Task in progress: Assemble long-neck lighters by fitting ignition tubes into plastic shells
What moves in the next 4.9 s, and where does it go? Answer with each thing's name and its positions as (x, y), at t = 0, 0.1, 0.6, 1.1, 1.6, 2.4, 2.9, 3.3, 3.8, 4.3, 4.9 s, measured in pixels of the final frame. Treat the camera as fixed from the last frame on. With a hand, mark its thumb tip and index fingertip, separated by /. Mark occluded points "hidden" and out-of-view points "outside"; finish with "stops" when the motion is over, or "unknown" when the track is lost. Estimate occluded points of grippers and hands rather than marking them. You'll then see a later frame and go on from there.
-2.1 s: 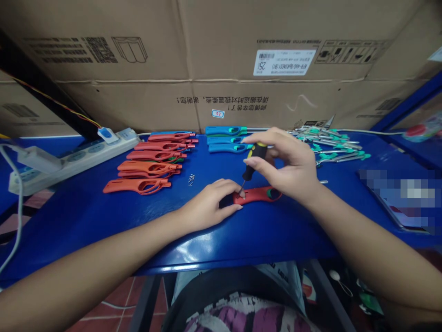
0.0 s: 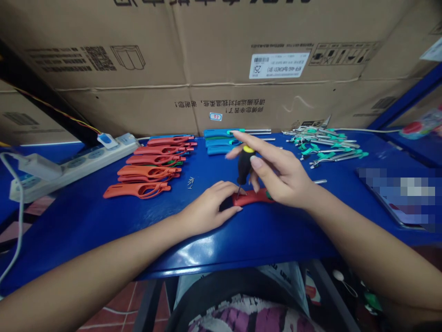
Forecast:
black and yellow screwdriver: (244, 168) (245, 172) (248, 172) (244, 172) (245, 173) (302, 129) (300, 142) (290, 149) (291, 148) (291, 148) (290, 144)
red long-neck lighter: (261, 196) (261, 197) (261, 197) (260, 197) (261, 196) (243, 170) (230, 142) (232, 138) stops
blue long-neck lighter: (224, 149) (224, 149) (224, 149) (224, 149) (224, 149) (224, 149) (224, 149) (224, 149) (244, 144) (239, 147) (236, 148)
left hand: (243, 208)/(248, 196) (242, 209)/(248, 196) (243, 209)/(247, 197) (243, 209)/(246, 197) (243, 208)/(245, 199) (224, 175)/(224, 173) (216, 144)/(216, 143) (216, 143)/(217, 138) (227, 153)/(226, 148) (219, 152)/(223, 151) (186, 143)/(180, 144)
right hand: (255, 164)/(230, 146) (247, 172)/(231, 152) (248, 173)/(232, 153) (244, 176)/(232, 161) (248, 178)/(226, 150) (294, 125)/(299, 126) (294, 145)/(300, 147) (290, 156)/(296, 154) (290, 153)/(292, 150) (293, 157)/(293, 153) (289, 142)/(282, 137)

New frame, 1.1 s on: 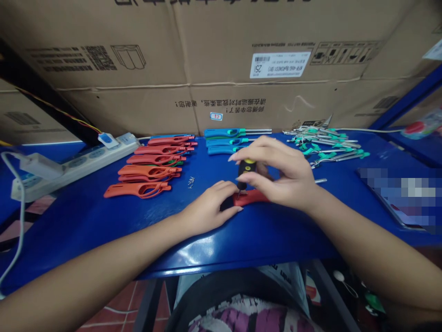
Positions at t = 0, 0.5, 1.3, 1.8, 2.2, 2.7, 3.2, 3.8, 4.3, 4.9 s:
black and yellow screwdriver: (244, 172) (245, 173) (302, 129) (300, 142) (290, 150) (290, 148) (291, 148) (289, 144) (288, 143) (298, 155)
red long-neck lighter: (260, 197) (261, 196) (243, 170) (230, 141) (232, 137) stops
blue long-neck lighter: (231, 149) (231, 149) (231, 149) (231, 149) (231, 149) (244, 144) (239, 147) stops
red plastic shell half: hidden hidden hidden hidden hidden hidden hidden (180, 137) (177, 121) (252, 185)
red plastic shell half: hidden hidden hidden hidden hidden hidden hidden (180, 139) (177, 123) (251, 188)
left hand: (243, 209)/(246, 197) (243, 208)/(245, 199) (224, 175)/(224, 173) (216, 144)/(216, 142) (216, 142)/(217, 138) (227, 153)/(226, 148) (219, 152)/(223, 151) (186, 143)/(180, 144) (183, 124)/(183, 126) (256, 194)/(257, 194)
right hand: (244, 176)/(232, 161) (248, 178)/(226, 150) (295, 125)/(299, 126) (294, 145)/(301, 147) (290, 156)/(296, 154) (291, 153)/(292, 149) (294, 157)/(293, 153) (290, 142)/(282, 137) (286, 139)/(278, 137) (263, 190)/(262, 186)

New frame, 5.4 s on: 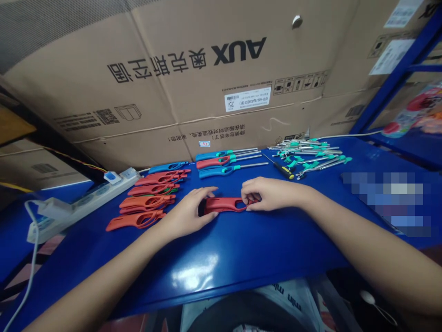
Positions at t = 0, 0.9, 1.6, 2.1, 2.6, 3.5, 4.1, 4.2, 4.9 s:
red plastic shell half: (225, 207) (236, 223) (240, 224) (235, 219) (232, 217) (231, 216) (223, 212) stops
metal ignition tube with wires: hidden hidden hidden hidden hidden (319, 141) (243, 183) (246, 186) (252, 203)
left hand: (217, 213)/(220, 191) (217, 207)/(219, 193) (226, 228)/(228, 215) (223, 226)/(222, 219) (220, 225)/(219, 220) (219, 224)/(221, 219) (217, 209)/(214, 200) (216, 207)/(214, 201) (218, 208)/(220, 203)
right hand: (249, 210)/(249, 207) (246, 214)/(262, 212) (304, 162)/(301, 159) (283, 160)/(289, 163) (313, 164)/(309, 162) (311, 144)/(306, 141) (244, 191)/(235, 185) (244, 192)/(240, 185) (249, 205)/(249, 205)

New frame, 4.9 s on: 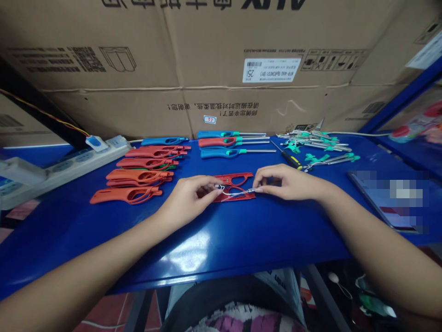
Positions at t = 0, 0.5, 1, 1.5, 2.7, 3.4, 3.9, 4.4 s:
metal ignition tube with wires: (260, 190) (260, 194) (259, 195) (255, 195) (258, 199) (256, 200) (254, 201) (254, 203)
left hand: (222, 191)/(224, 186) (219, 193)/(225, 191) (220, 194)/(224, 193) (220, 194)/(223, 197) (228, 206)/(234, 200) (227, 210)/(226, 207) (227, 209)/(239, 203) (223, 211)/(236, 205)
right hand: (257, 191)/(255, 191) (258, 195)/(256, 198) (258, 197)/(255, 199) (258, 194)/(262, 201) (247, 196)/(244, 195) (247, 199)/(245, 200) (252, 205)/(251, 205) (252, 206)/(247, 206)

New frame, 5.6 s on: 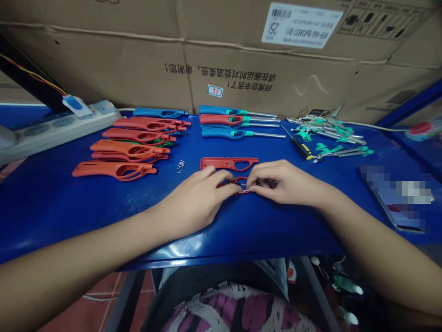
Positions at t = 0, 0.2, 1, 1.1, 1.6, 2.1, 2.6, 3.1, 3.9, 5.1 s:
red plastic shell half: (236, 187) (236, 187) (234, 186) (234, 186) (231, 187) (231, 183) (231, 184) (233, 186) (229, 185) (222, 188)
metal ignition tube with wires: (256, 189) (256, 189) (254, 189) (254, 189) (254, 189) (265, 185) (278, 183) stops
green plastic trigger: hidden hidden hidden hidden hidden hidden hidden (312, 126) (263, 167) (238, 184)
left hand: (226, 196)/(242, 192) (226, 195)/(242, 193) (224, 195)/(241, 192) (223, 196)/(241, 192) (220, 198)/(240, 193) (221, 193)/(242, 189) (217, 193)/(239, 190) (223, 191)/(237, 184) (224, 192)/(234, 180) (226, 193)/(233, 183)
right hand: (254, 189)/(250, 193) (253, 190)/(250, 192) (251, 188)/(251, 193) (251, 188)/(251, 192) (250, 188)/(251, 190) (262, 175)/(257, 174) (320, 149)/(315, 146) (305, 129)/(309, 131) (268, 173)/(270, 172) (252, 186)/(251, 190)

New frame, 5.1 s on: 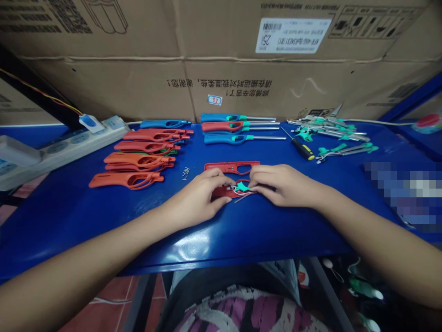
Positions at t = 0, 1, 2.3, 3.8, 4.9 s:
red plastic shell half: (227, 192) (229, 193) (238, 186) (231, 189) (231, 189)
small white lighter part: hidden hidden (328, 129) (240, 175) (227, 178)
left hand: (230, 197)/(237, 187) (230, 198)/(243, 180) (224, 196)/(246, 186) (238, 189)/(243, 183) (233, 186)/(224, 183)
right hand: (255, 188)/(254, 192) (256, 191)/(252, 195) (322, 136)/(319, 126) (241, 179)/(234, 174) (243, 173)/(247, 173)

